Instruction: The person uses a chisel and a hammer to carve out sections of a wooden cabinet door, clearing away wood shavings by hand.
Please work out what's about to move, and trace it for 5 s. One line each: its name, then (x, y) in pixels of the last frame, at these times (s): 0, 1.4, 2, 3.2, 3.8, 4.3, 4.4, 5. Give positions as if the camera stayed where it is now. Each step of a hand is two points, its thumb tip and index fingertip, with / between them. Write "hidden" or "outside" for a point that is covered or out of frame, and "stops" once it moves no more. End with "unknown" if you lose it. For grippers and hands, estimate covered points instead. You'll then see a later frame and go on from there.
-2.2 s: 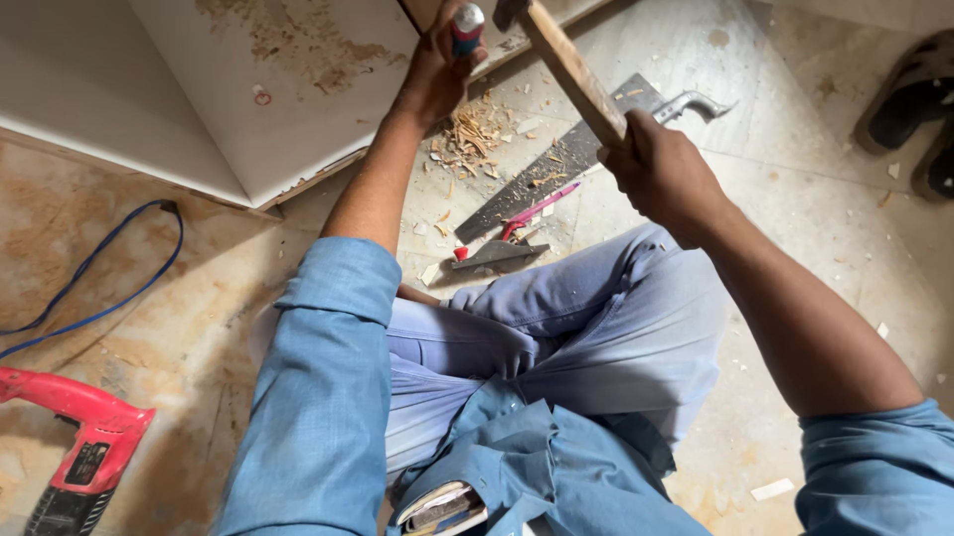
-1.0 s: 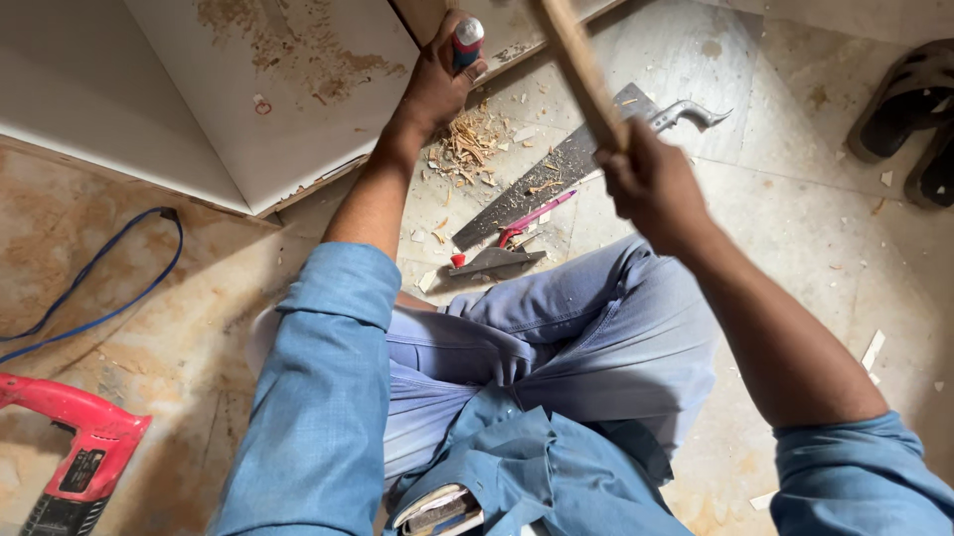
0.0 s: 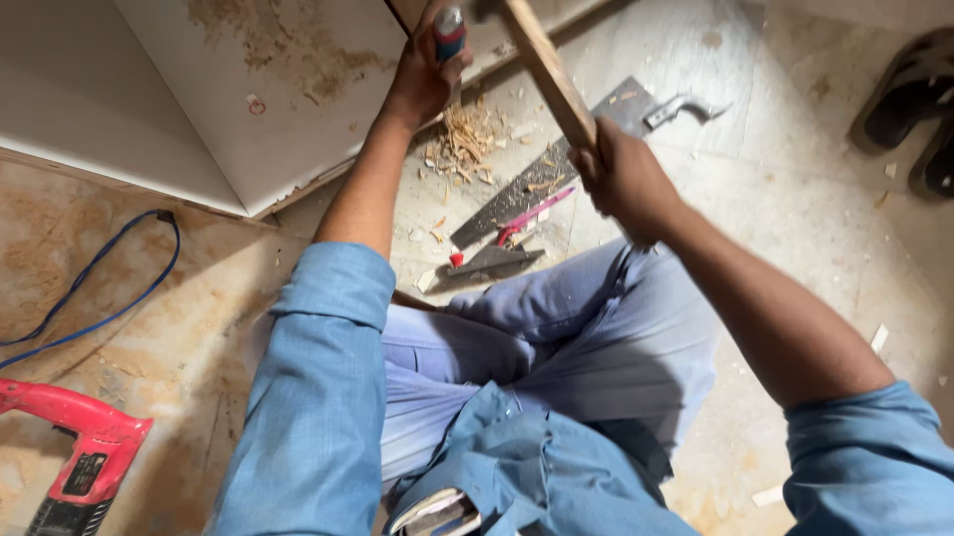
chisel with red and blue handle: (449, 46) (450, 50) (453, 55) (474, 63) (479, 70) (471, 84) stops
wooden-handled hammer: (556, 82) (675, 44) (722, 64) (572, 129) (582, 107) (539, 113) (555, 90) (616, 74)
left hand: (469, 54)/outside (474, 61)/(461, 34) (480, 64)/(466, 34) (493, 80)/(487, 35) (497, 90)/(490, 46) (492, 99)/(482, 77) (486, 93)/(480, 62) (493, 96)/(483, 64)
right hand: (590, 139)/(599, 142) (660, 85)/(652, 78) (686, 93)/(678, 84) (568, 170)/(567, 181) (581, 165)/(581, 160) (568, 186)/(582, 178) (584, 173)/(592, 171) (617, 157)/(619, 158)

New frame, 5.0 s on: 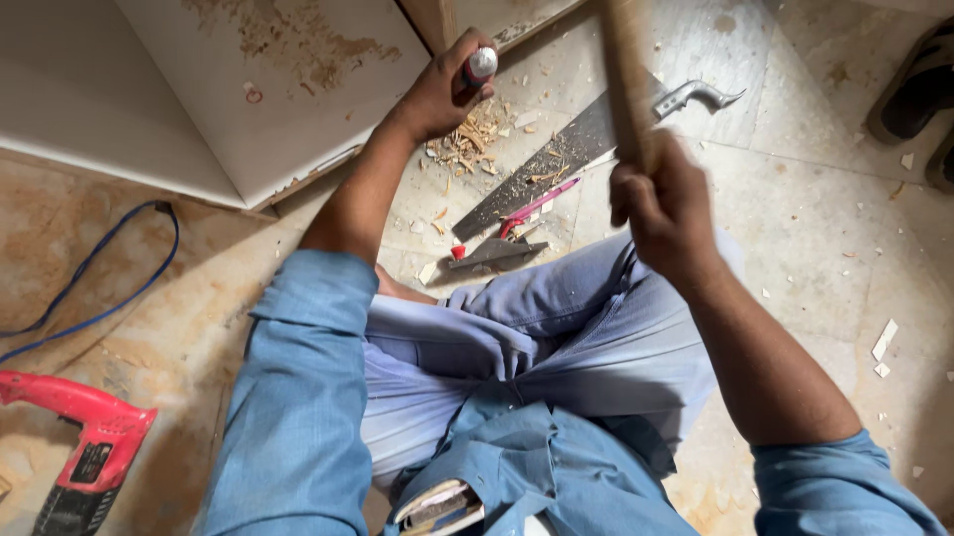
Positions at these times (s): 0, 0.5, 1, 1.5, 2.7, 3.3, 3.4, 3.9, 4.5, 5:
chisel with red and blue handle: (475, 73) (463, 67) (462, 70) (468, 66) (436, 61) (473, 102) (504, 131) (510, 173) (480, 106) (424, 60)
wooden-handled hammer: (628, 77) (580, 84) (550, 111) (559, 103) (589, 101) (578, 139) (576, 142) (586, 140) stops
left hand: (498, 90)/(487, 57) (488, 85)/(475, 50) (482, 90)/(471, 48) (487, 85)/(481, 39) (466, 76)/(454, 52) (494, 109)/(491, 87) (504, 146)/(519, 121) (514, 191)/(533, 181) (500, 113)/(505, 94) (450, 72)/(441, 59)
right hand: (627, 167)/(628, 167) (604, 167)/(612, 171) (577, 189)/(590, 189) (586, 188)/(595, 183) (596, 176)/(598, 184) (578, 186)/(578, 197) (575, 185)/(575, 196) (581, 182)/(583, 194) stops

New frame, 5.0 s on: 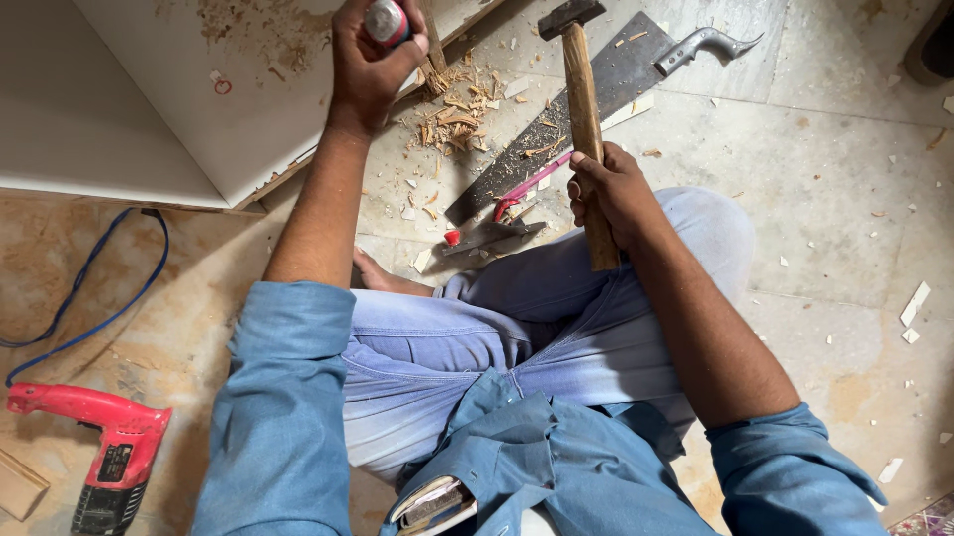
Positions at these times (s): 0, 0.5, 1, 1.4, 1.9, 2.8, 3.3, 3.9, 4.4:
chisel with red and blue handle: (394, 30) (437, 56) (491, 66) (497, 77) (476, 44) (475, 30) (472, 20) (440, 62) (397, 10)
wooden-handled hammer: (584, 113) (577, 114) (714, 74) (580, 77) (575, 118) (745, 96) (806, 99) (590, 93) (591, 112)
left hand: (424, 41)/(412, 27) (455, 61)/(456, 54) (500, 78)/(499, 60) (503, 89)/(498, 81) (487, 59)/(486, 38) (488, 49)/(483, 28) (488, 43)/(483, 20) (483, 81)/(465, 55) (425, 5)/outside
right hand: (574, 154)/(578, 163) (570, 155)/(573, 163) (645, 174)/(662, 146) (588, 162)/(597, 160) (580, 193)/(594, 177) (605, 175)/(611, 136) (643, 153)/(642, 123) (580, 148)/(579, 155) (581, 148)/(582, 160)

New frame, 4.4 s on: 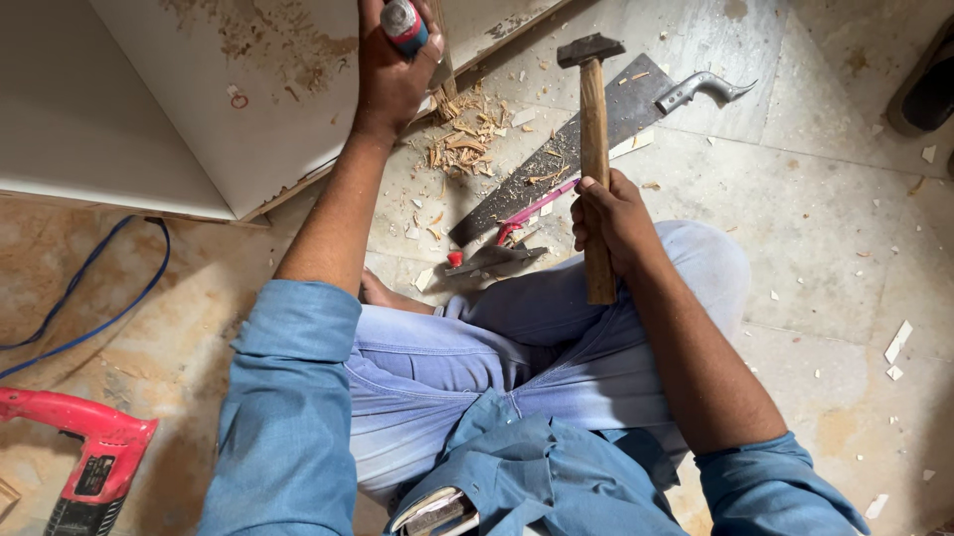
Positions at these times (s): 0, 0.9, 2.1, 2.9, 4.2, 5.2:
chisel with red and blue handle: (411, 39) (418, 32) (423, 30) stops
wooden-handled hammer: (595, 141) (563, 81) (526, 48) (610, 48) (495, 44) hidden
right hand: (585, 176)/(585, 187) (566, 144)/(586, 105) (518, 83)/(548, 68) (563, 52)/(565, 67) (541, 92)/(576, 83) (539, 79)/(573, 92)

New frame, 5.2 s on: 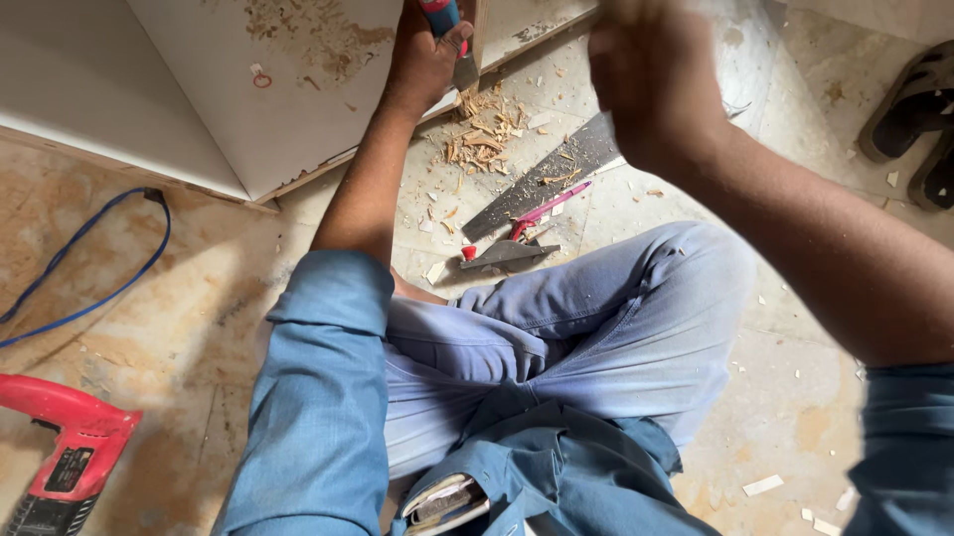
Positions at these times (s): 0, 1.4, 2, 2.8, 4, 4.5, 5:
wooden-handled hammer: hidden (674, 26) (665, 21) (549, 28) (551, 42) (549, 29) (540, 39)
right hand: (582, 46)/(605, 65) (650, 21)/(649, 33) (640, 24)/(636, 44) (585, 88)/(616, 85) (591, 108)/(619, 100) (587, 84)/(619, 78) (574, 100)/(609, 92)

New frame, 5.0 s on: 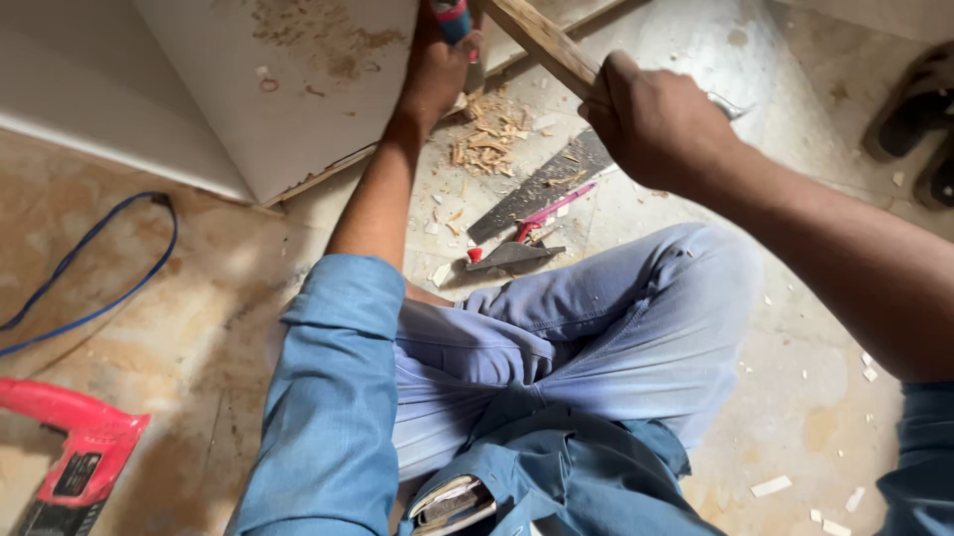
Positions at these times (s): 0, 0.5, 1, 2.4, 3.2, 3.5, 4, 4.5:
wooden-handled hammer: (546, 42) (549, 38) (541, 29) (670, 19) (580, 14) (642, 20) (603, 26) (571, 77)
left hand: (479, 35)/outside (475, 38)/outside (475, 38)/(446, 6) (470, 36)/(452, 25) (476, 43)/(444, 7) (468, 44)/(444, 21) (470, 50)/(443, 19) (478, 48)/(444, 11)
right hand: (579, 101)/(614, 93) (591, 103)/(614, 88) (578, 85)/(602, 80) (638, 47)/(643, 65) (584, 102)/(599, 100) (587, 52)/(602, 63) (538, 48)/(549, 53) (509, 98)/(518, 106)

